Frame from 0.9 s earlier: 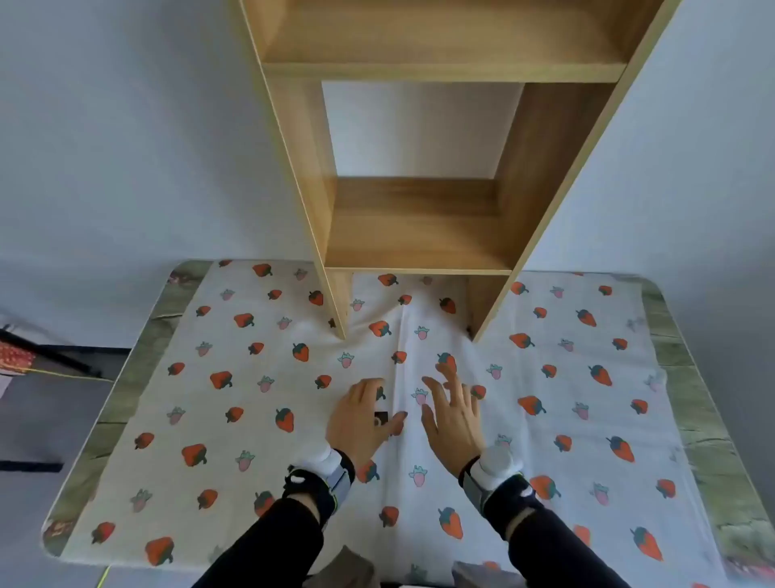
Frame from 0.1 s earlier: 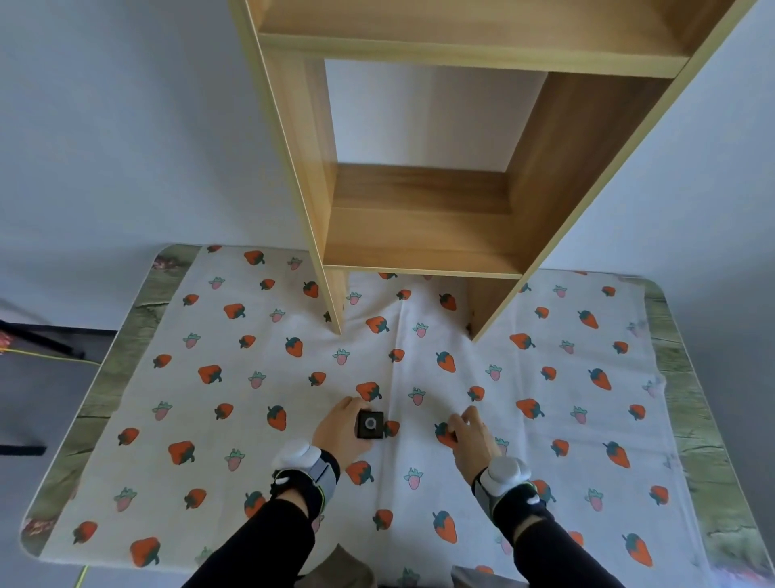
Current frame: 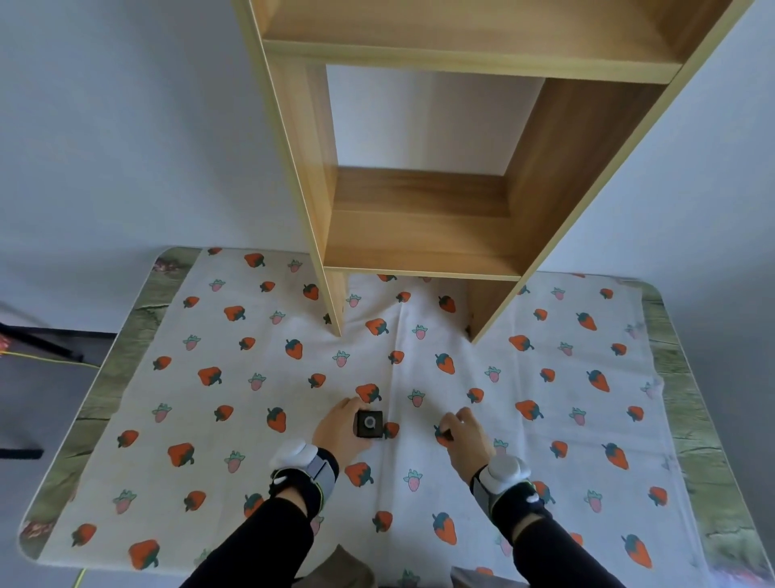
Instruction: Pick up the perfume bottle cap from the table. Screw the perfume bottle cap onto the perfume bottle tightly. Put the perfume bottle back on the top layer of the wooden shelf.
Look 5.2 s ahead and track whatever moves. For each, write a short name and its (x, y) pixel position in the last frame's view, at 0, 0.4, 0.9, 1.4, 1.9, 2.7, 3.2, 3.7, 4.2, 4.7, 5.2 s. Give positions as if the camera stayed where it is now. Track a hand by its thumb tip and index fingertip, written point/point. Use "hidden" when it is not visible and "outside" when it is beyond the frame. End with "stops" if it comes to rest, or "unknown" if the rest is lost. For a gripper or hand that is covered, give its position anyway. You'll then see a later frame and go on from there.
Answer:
black square perfume bottle: (369, 424) (386, 395) (401, 377) (410, 362) (415, 335) (430, 302) (440, 224) outside outside outside outside
small black perfume cap: (447, 434) (398, 386) (405, 372) (422, 350) (424, 321) (440, 281) (444, 199) outside outside outside outside
left hand: (372, 441)/(368, 414) (391, 414)/(382, 391) (411, 390)/(400, 367) (425, 379)/(413, 349) (428, 355)/(415, 317) (448, 321)/(433, 285) (454, 254)/(421, 187) outside outside outside outside
right hand: (458, 439)/(445, 431) (404, 394)/(394, 380) (419, 375)/(397, 363) (400, 352)/(439, 352) (426, 326)/(415, 310) (421, 284)/(449, 276) (473, 172)/(462, 171) (518, 2)/outside outside outside outside

